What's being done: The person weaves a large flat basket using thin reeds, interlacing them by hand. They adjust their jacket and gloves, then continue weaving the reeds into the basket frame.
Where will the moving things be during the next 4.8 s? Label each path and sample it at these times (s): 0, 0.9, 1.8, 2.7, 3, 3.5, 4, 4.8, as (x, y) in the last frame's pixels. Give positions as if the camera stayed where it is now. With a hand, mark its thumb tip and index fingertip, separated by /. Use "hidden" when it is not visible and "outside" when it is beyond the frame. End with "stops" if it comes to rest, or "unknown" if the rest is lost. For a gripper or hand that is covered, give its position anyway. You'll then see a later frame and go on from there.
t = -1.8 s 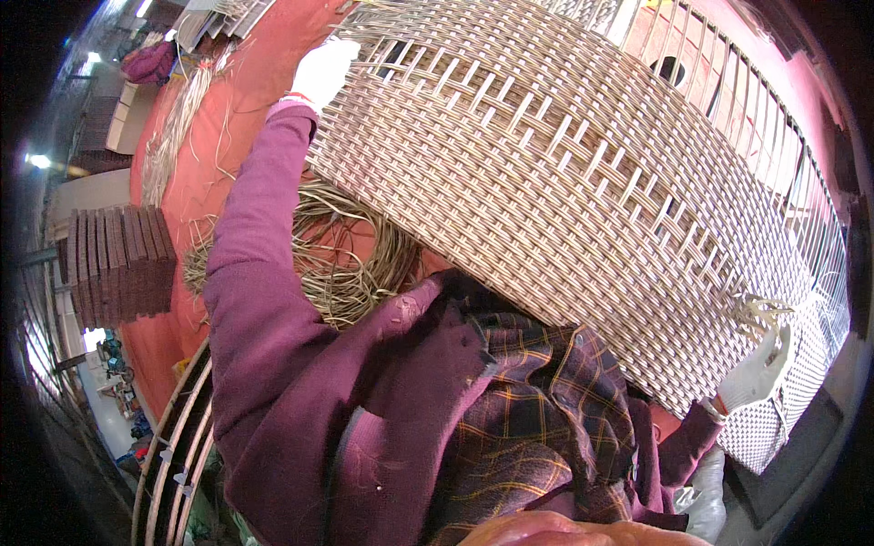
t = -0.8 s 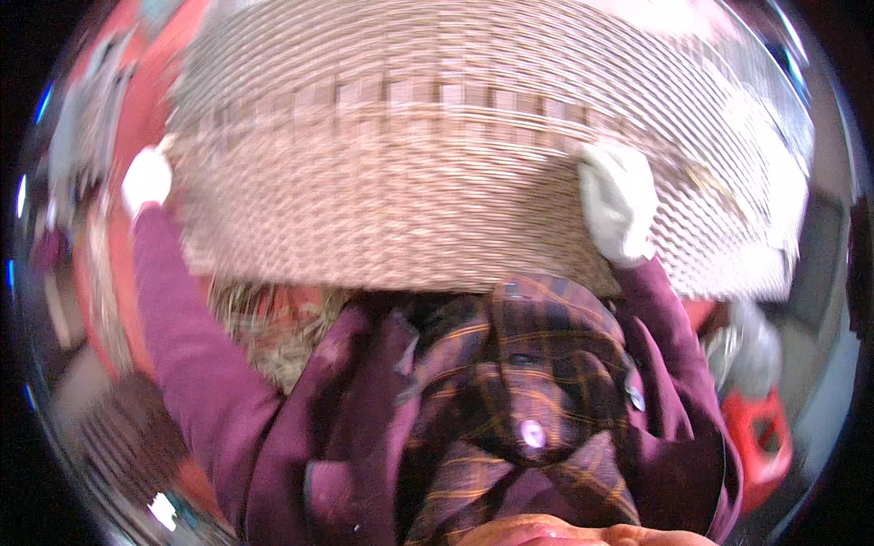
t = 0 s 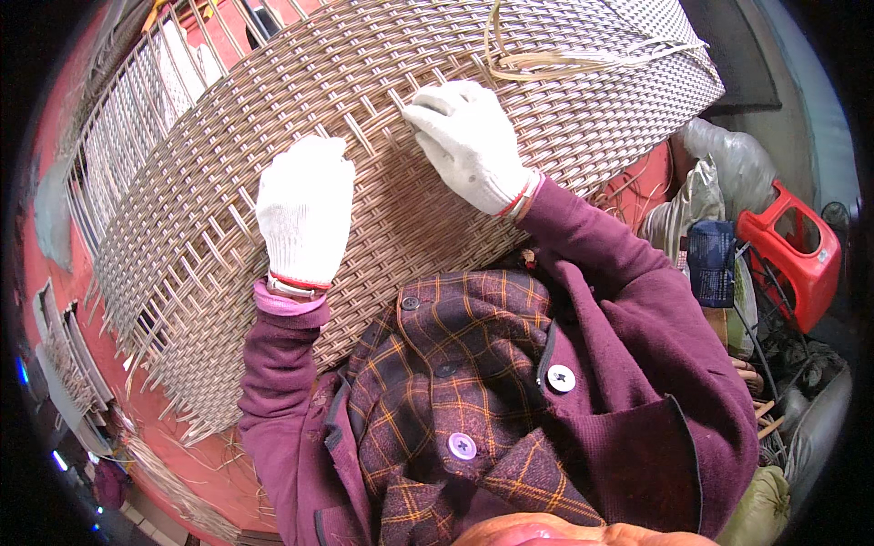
long thin tan reed strands: (376, 120) (366, 124) (279, 188) (247, 192) (234, 197) (202, 214) (194, 260) (309, 188)
left hand: (345, 164)/(343, 146) (371, 163)/(353, 142) (392, 194)/(353, 158) (253, 270)/(209, 258) (220, 292)/(187, 287) (178, 310)/(162, 312) (183, 320)/(168, 321) (207, 273)/(200, 265)
right hand: (423, 136)/(410, 115) (397, 139)/(395, 121) (416, 142)/(390, 114) (213, 235)/(213, 232) (183, 253)/(180, 256) (156, 283)/(150, 288) (158, 308)/(153, 320) (326, 236)/(289, 213)

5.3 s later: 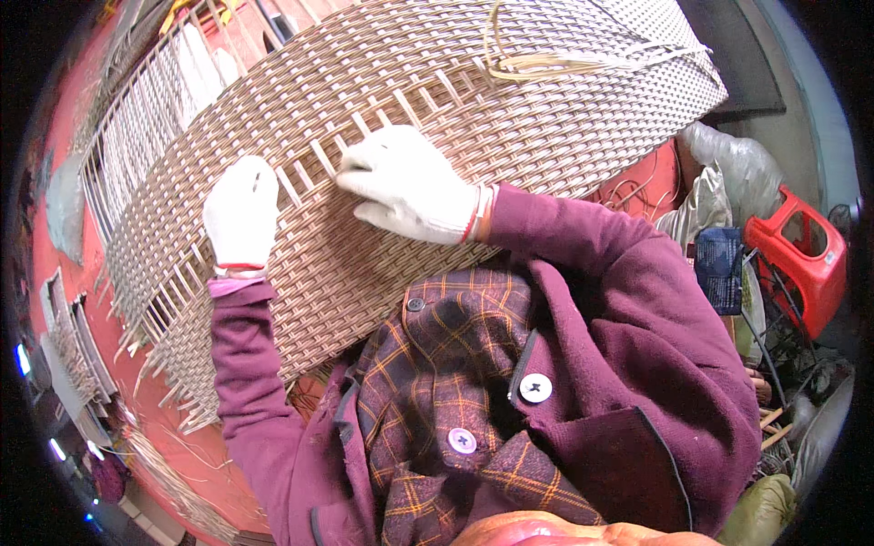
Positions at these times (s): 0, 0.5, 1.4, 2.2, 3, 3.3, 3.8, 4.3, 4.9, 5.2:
bunch of thin tan reeds: (553, 63) (553, 63) (529, 41) (540, 77) (540, 77) (540, 77) (566, 87) (576, 70) (499, 44) (487, 39)
long thin tan reed strands: (321, 188) hidden hidden (286, 212) (302, 208) (322, 190) hidden hidden hidden hidden
left hand: (268, 169)/(266, 171) (463, 96)/(458, 86) (498, 80)/(489, 72) (144, 363)/(140, 355) (152, 357)/(153, 355) (154, 363)/(155, 370) (122, 305)/(117, 299) (495, 96)/(488, 51) (476, 42)/(470, 46) (462, 35)/(458, 36)
right hand: (360, 212)/(345, 179) (516, 119)/(518, 100) (557, 39)/(543, 39) (545, 90)/(546, 73) (521, 108)/(522, 89) (520, 112)/(514, 95) (508, 118)/(506, 100) (550, 93)/(547, 79) (526, 100)/(522, 86) (485, 89)/(496, 86)

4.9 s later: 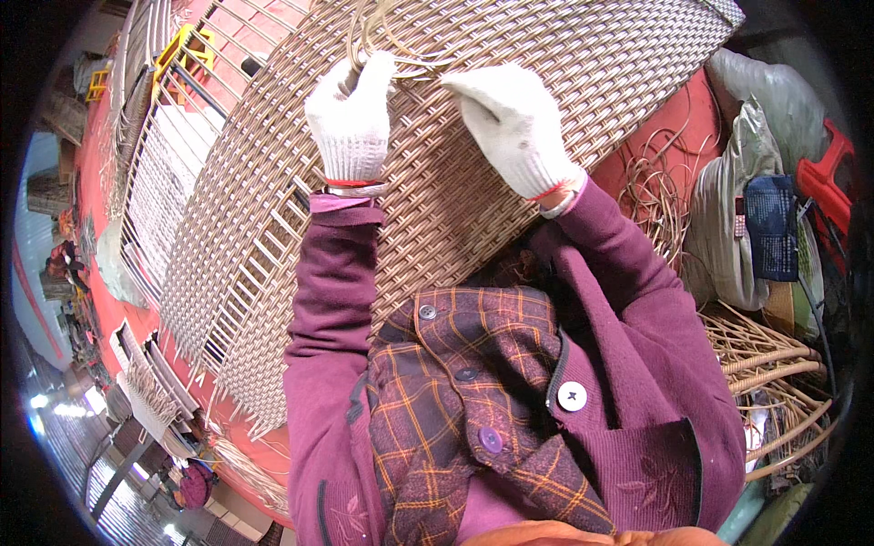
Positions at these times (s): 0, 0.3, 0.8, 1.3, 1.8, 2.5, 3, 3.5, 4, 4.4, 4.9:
bunch of thin tan reeds: (396, 55) (388, 52) (431, 41) (498, 81) (484, 87) (461, 67) (367, 79) (300, 128) (273, 203) (273, 243) (299, 291)
left hand: (383, 57)/(385, 60) (362, 57)/(367, 55) (327, 68)/(372, 61) (393, 104)/(406, 79) (387, 110)/(398, 92) (402, 115)/(402, 104) (286, 125)/(312, 110) (213, 196)/(244, 172) (191, 267)/(210, 237) (287, 229)/(309, 202) (213, 303)/(226, 285)
right hand: (463, 99)/(452, 85) (424, 96)/(436, 87) (414, 98)/(422, 89) (429, 125)/(426, 104) (415, 119)/(413, 104) (447, 88)/(437, 63) (431, 160)/(411, 144) (380, 98)/(366, 95) (396, 109)/(394, 100) (321, 207)/(315, 198) (472, 210)/(474, 201)

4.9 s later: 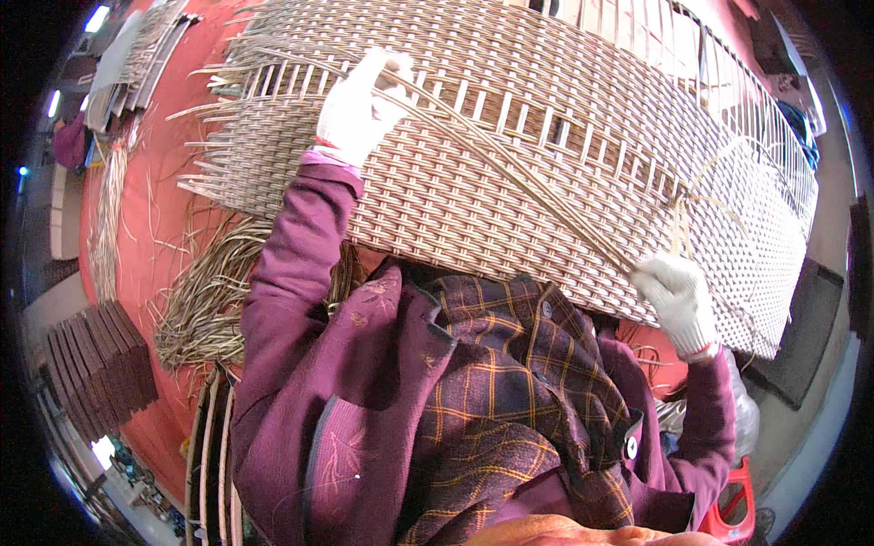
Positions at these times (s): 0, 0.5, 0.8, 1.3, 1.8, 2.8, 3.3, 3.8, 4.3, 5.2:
bunch of thin tan reeds: (512, 171) (530, 192) (563, 162) (590, 155) (576, 184) (704, 237) (716, 231) (698, 194) (704, 188) (691, 186)
left hand: (373, 55)/(398, 63) (515, 110)/(529, 132) (586, 193)/(585, 206) (529, 93)/(540, 88) (543, 96)/(558, 96) (580, 161)/(581, 148) (647, 206)/(642, 198) (632, 193)/(622, 190) (633, 193)/(624, 186) (637, 183)/(628, 177)
right hand: (638, 283)/(638, 279) (632, 261)/(625, 248) (572, 114)/(563, 95) (581, 143)/(569, 147) (572, 159)/(550, 180) (647, 186)/(647, 185) (672, 200)/(672, 204) (660, 188)/(655, 191) (681, 193)/(683, 185) (647, 186)/(641, 173)

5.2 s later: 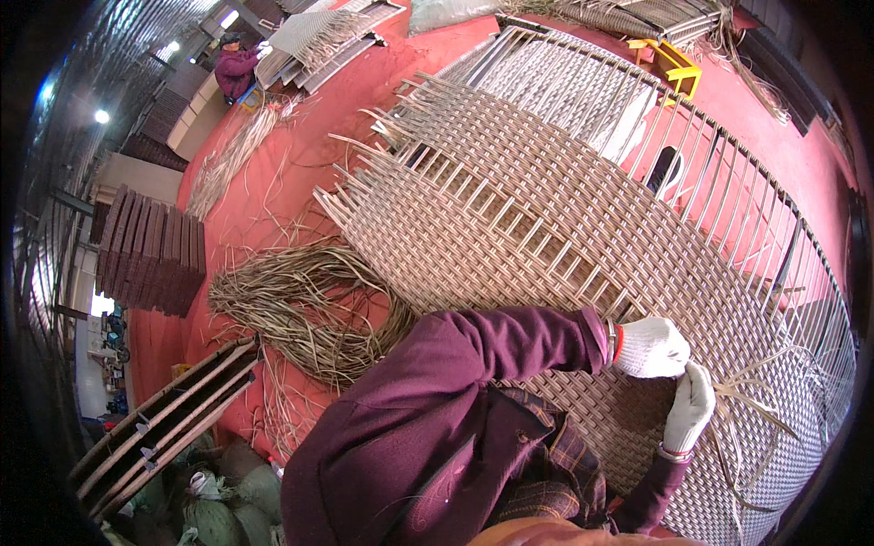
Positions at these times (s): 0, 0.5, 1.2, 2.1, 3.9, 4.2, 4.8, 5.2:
bunch of thin tan reeds: (724, 388) (726, 389) (729, 408) (717, 415) (709, 412) (705, 430) (710, 411) (710, 415)
left hand: (677, 373)/(673, 365) (678, 374)/(673, 367) (676, 365)/(691, 358) (650, 355)/(649, 345) (650, 345)/(633, 345) (633, 319)/(642, 317) (630, 311)/(633, 311) (635, 312)/(640, 320)
right hand: (687, 378)/(686, 364) (686, 381)/(686, 370) (691, 375)/(697, 365) (673, 359)/(676, 351) (669, 347)/(672, 355) (665, 331)/(672, 311) (647, 331)/(653, 336) (650, 334)/(656, 344)

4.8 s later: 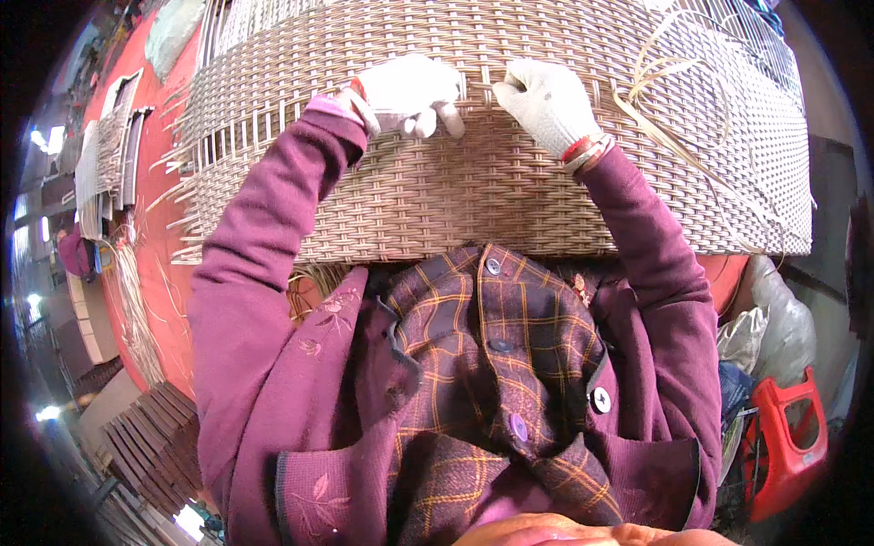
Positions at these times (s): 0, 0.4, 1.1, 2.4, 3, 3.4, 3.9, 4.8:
bunch of thin tan reeds: (635, 109) (641, 114) (630, 112) (380, 88) (406, 100) (322, 98) (368, 101) (332, 108)
left hand: (456, 85)/(468, 87) (472, 86)/(487, 92) (414, 99)/(421, 100) (351, 96)/(367, 96) (395, 95)/(401, 109) (290, 109)/(307, 108) (351, 108)/(362, 113) (308, 116)/(323, 115)
right hand: (494, 89)/(509, 91) (505, 92)/(522, 97) (452, 83)/(445, 82) (398, 90)/(408, 88) (410, 99)/(431, 98) (342, 98)/(352, 93) (378, 99)/(401, 103) (341, 106)/(368, 108)

